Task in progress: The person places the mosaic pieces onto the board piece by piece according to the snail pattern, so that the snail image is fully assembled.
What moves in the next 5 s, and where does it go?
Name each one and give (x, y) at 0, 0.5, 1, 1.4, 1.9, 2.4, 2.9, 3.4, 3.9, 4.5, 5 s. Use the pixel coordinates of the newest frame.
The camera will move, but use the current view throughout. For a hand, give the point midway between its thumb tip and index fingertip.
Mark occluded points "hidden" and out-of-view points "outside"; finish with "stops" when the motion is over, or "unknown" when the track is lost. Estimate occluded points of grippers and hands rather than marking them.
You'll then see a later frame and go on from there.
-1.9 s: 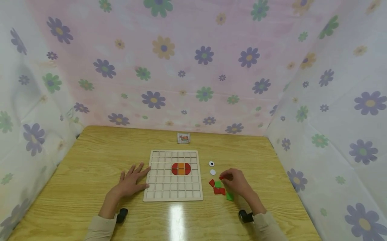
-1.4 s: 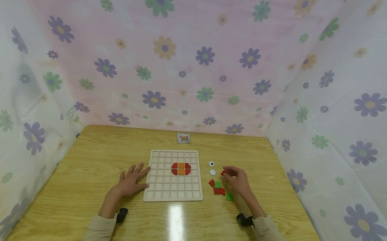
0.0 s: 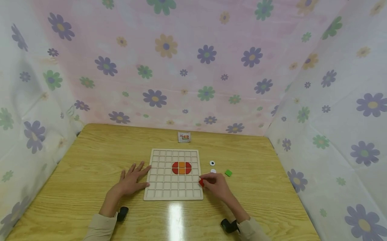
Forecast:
red quarter-circle mosaic piece: (201, 182) (195, 180) (192, 177) (191, 177) (189, 178) stops
right hand: (204, 181) (199, 179) (195, 175) (194, 175) (192, 176) (191, 179) (191, 179) (204, 175) (229, 172) (233, 174) (233, 174)

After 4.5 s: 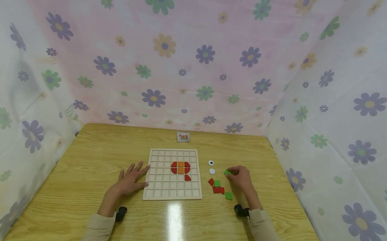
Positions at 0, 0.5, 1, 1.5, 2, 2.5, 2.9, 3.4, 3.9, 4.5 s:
green square mosaic piece: (227, 173) (227, 172) (224, 174) (221, 172) (217, 173) (193, 179) (181, 177) stops
right hand: (231, 174) (231, 173) (229, 172) (226, 171) (221, 173) (198, 177) (186, 176) (184, 178) (211, 177) (222, 183)

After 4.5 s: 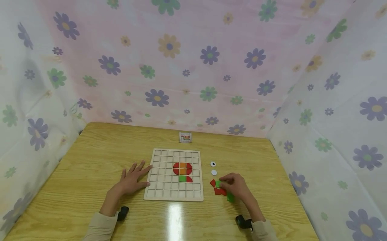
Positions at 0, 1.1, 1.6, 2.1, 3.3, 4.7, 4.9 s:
green square mosaic piece: (219, 183) (179, 176) (175, 178) stops
red quarter-circle mosaic piece: (213, 183) (213, 183) (213, 183) hidden (205, 182) (170, 177) (169, 177)
right hand: (223, 184) (184, 177) (180, 179) (195, 171) (206, 186) (171, 178) (170, 177)

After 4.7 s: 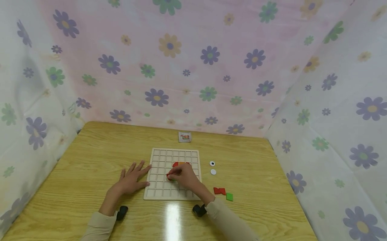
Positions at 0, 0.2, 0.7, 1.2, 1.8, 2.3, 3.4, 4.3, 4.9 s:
green square mosaic piece: (229, 197) (229, 197) (229, 197) (229, 197) (230, 196) (230, 196) (181, 173) (168, 171) (169, 171)
right hand: (171, 177) (170, 177) (169, 178) (171, 176) (213, 187) (234, 199) (184, 174) (172, 170) (179, 167)

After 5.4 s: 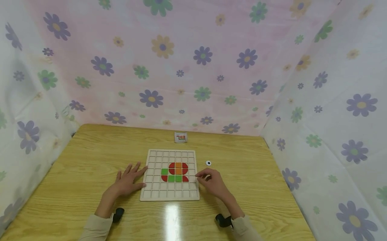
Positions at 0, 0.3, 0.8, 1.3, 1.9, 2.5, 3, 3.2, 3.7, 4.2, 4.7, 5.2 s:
red quarter-circle mosaic piece: (219, 190) (219, 190) (220, 190) (219, 188) (216, 177) (196, 179) (182, 169) (174, 166) (167, 162) (165, 164) stops
right hand: (200, 178) (215, 184) (224, 192) (222, 191) (219, 181) (200, 180) (185, 170) (179, 169) (169, 162) (167, 164) stops

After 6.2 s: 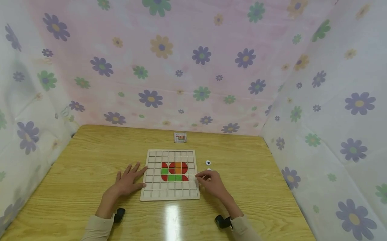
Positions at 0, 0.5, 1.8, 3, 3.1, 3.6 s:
red quarter-circle mosaic piece: hidden (213, 189) (200, 165) (168, 161) (165, 161) (159, 165)
right hand: (200, 178) (215, 190) (203, 167) (169, 162) (167, 161) (161, 162)

